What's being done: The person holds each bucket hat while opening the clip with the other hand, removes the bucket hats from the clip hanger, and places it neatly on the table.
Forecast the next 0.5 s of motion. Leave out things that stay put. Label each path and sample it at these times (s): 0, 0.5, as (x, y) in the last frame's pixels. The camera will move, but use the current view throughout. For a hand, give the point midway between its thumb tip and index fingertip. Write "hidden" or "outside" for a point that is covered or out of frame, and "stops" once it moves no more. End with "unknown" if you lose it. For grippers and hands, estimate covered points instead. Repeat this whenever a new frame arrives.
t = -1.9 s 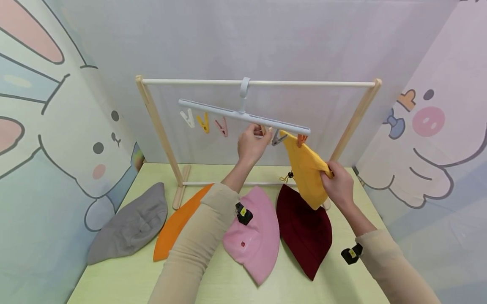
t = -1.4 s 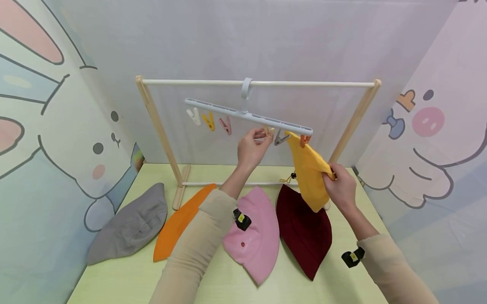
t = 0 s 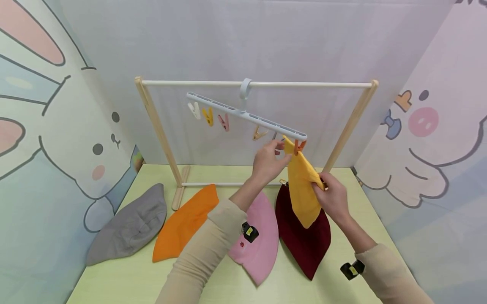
yellow bucket hat: (304, 185) (297, 193)
right hand: (316, 183) (307, 189)

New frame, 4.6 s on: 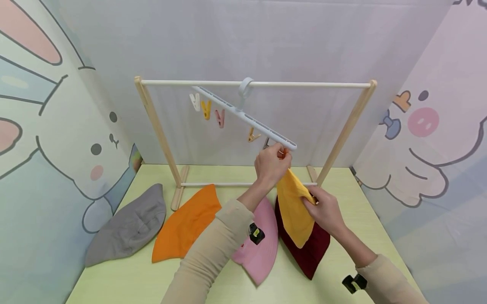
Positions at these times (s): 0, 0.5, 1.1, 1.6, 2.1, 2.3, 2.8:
yellow bucket hat: (295, 206) (301, 208) (310, 202) (318, 198) (325, 195) (330, 194) (346, 191)
right hand: (304, 198) (311, 196) (322, 192) (333, 190) (343, 189) (349, 188) (368, 185)

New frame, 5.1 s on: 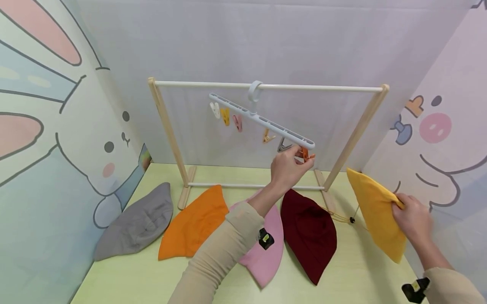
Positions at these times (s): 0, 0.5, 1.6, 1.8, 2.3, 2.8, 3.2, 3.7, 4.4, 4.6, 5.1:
yellow bucket hat: (379, 214) (383, 220) (358, 211) (358, 213) (374, 232) stops
left hand: (312, 158) (312, 158) (313, 156) (314, 156) (314, 156) (314, 156) (315, 155) (316, 153) (315, 154) (313, 152) (301, 153)
right hand: (400, 203) (403, 209) (372, 222) (367, 225) (358, 232) (351, 238) (348, 240) (348, 237) (350, 225) (349, 220) (346, 209)

